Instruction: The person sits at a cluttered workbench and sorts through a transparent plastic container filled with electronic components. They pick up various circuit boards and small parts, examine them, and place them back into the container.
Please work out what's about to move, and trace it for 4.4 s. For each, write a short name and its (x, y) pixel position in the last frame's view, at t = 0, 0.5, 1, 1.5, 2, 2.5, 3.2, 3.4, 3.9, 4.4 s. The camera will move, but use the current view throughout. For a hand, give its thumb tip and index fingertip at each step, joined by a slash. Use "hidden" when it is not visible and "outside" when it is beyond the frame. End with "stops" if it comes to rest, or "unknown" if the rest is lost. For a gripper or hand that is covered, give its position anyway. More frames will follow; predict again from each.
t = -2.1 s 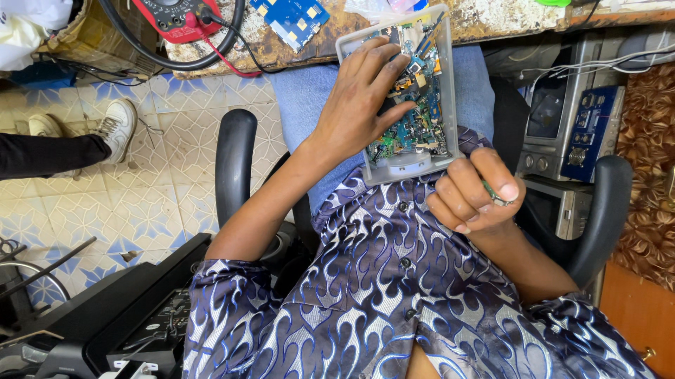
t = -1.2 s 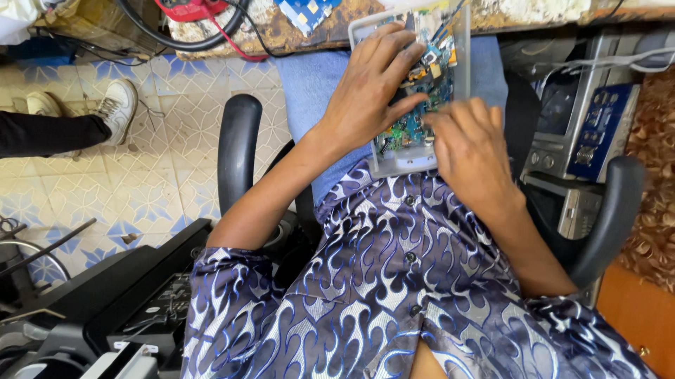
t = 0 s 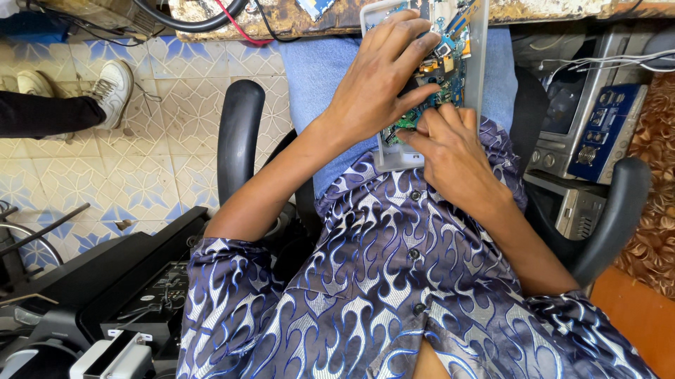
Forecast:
right hand: (425, 142)/(396, 132) (423, 140)/(397, 131) (430, 139)/(404, 110) (423, 135)/(404, 137) (397, 141)/(409, 129) (391, 138)/(400, 123) (406, 122)/(406, 117) (408, 126)/(408, 119) (430, 118)/(427, 114) (447, 118)/(431, 106)

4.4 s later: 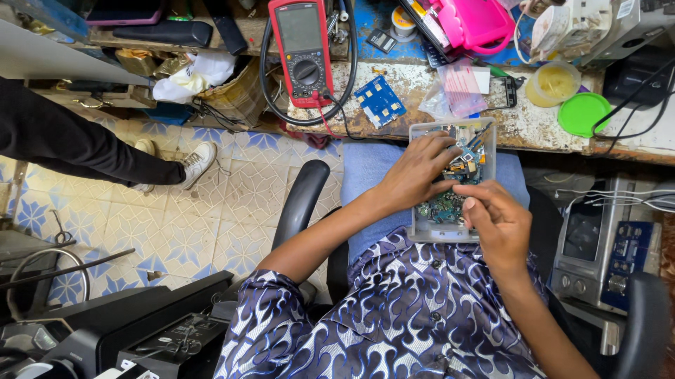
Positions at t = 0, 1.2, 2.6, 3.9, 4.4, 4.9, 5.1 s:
small black and gold circuit board: hidden (490, 223) (523, 188) (460, 219) stops
left hand: (458, 186)/(461, 151) (458, 186)/(462, 154) (447, 221)/(462, 153) (425, 171)/(460, 154) stops
right hand: (468, 198)/(456, 188) (503, 234)/(492, 214) (532, 193)/(524, 184) (467, 224)/(454, 214) (497, 196)/(486, 193) (494, 199)/(483, 195) (484, 209)/(476, 205)

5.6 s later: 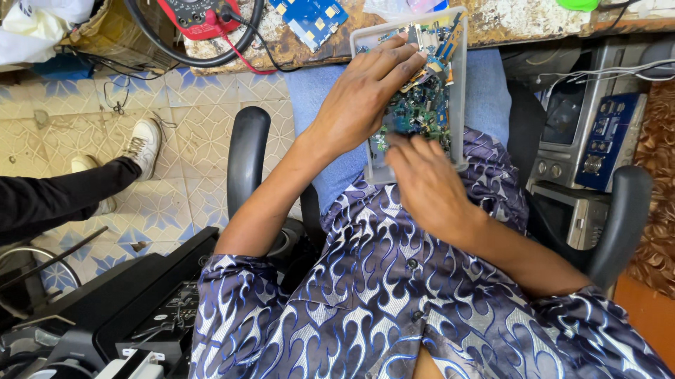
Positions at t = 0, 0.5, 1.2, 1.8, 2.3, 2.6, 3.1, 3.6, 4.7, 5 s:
small dark circuit board piece: hidden (430, 104) (444, 90) (469, 85) (475, 110) (454, 159) (468, 171) (512, 116) hidden hidden
small green board with metal port: hidden hidden hidden hidden hidden (442, 167) (450, 176) (431, 103) hidden hidden
left hand: (393, 86)/(424, 58) (387, 86)/(423, 61) (419, 146)/(424, 140) (439, 141)/(435, 137) (431, 127)/(435, 114) (444, 168)/(447, 164) (430, 193)/(448, 188) (427, 119)/(428, 109) (441, 143)/(423, 139) (439, 139)/(440, 135)
right hand: (403, 170)/(392, 164) (449, 115)/(440, 114) (459, 92)/(454, 90) (478, 86)/(478, 82) (490, 108)/(470, 102) (467, 150)/(445, 148) (467, 175)/(452, 161) (526, 116)/(513, 111) (466, 171)/(451, 162) (463, 174)/(449, 166)

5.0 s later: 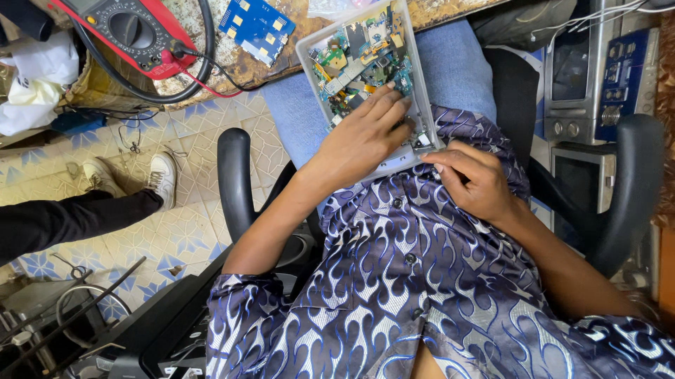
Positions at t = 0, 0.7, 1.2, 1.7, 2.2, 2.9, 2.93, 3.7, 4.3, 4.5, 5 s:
left hand: (405, 130)/(405, 126) (398, 114)/(396, 111) (401, 114)/(400, 111) (387, 119)/(389, 113) (384, 114)/(383, 111) (384, 109)/(380, 106) (384, 109)/(381, 106) (384, 106)/(382, 105) (385, 105)/(384, 100) (386, 107)/(388, 97) (395, 128)/(385, 133)

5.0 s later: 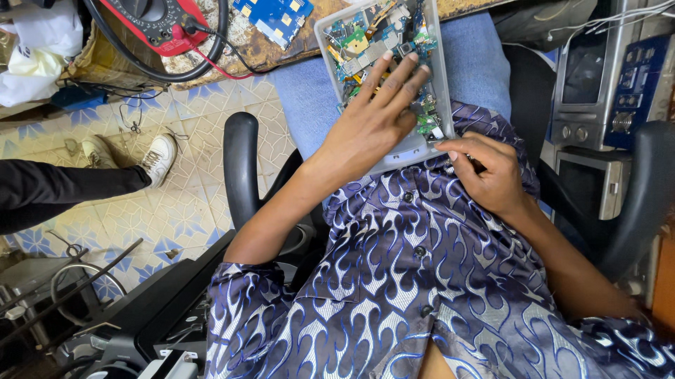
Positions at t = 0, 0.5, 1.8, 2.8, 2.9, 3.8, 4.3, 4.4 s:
small teal circuit board: hidden hidden (424, 138) (407, 91) hidden hidden hidden hidden
left hand: (410, 118)/(399, 123) (404, 129)/(401, 129) (408, 129)/(404, 126) (402, 108)/(417, 95) (404, 119)/(416, 108) (435, 139)/(427, 137) (439, 143)/(430, 141) (439, 148)/(432, 145)
right hand: (454, 149)/(438, 145) (453, 149)/(437, 144) (452, 146)/(438, 143) (450, 147)/(433, 143) (450, 146)/(433, 143) (471, 135)/(455, 132) stops

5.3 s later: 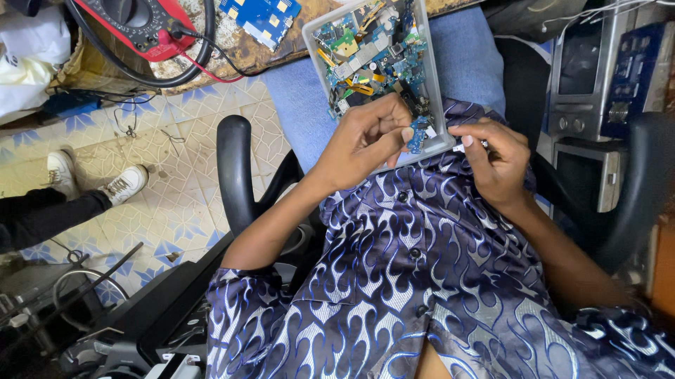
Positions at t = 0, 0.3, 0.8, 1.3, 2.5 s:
small blue circuit board: (420, 133) (419, 134) (415, 122) (402, 104) (405, 153)
left hand: (411, 133)/(413, 138) (412, 134)/(414, 139) (410, 126)/(411, 126) (396, 112)/(395, 71) (400, 154)/(396, 161)

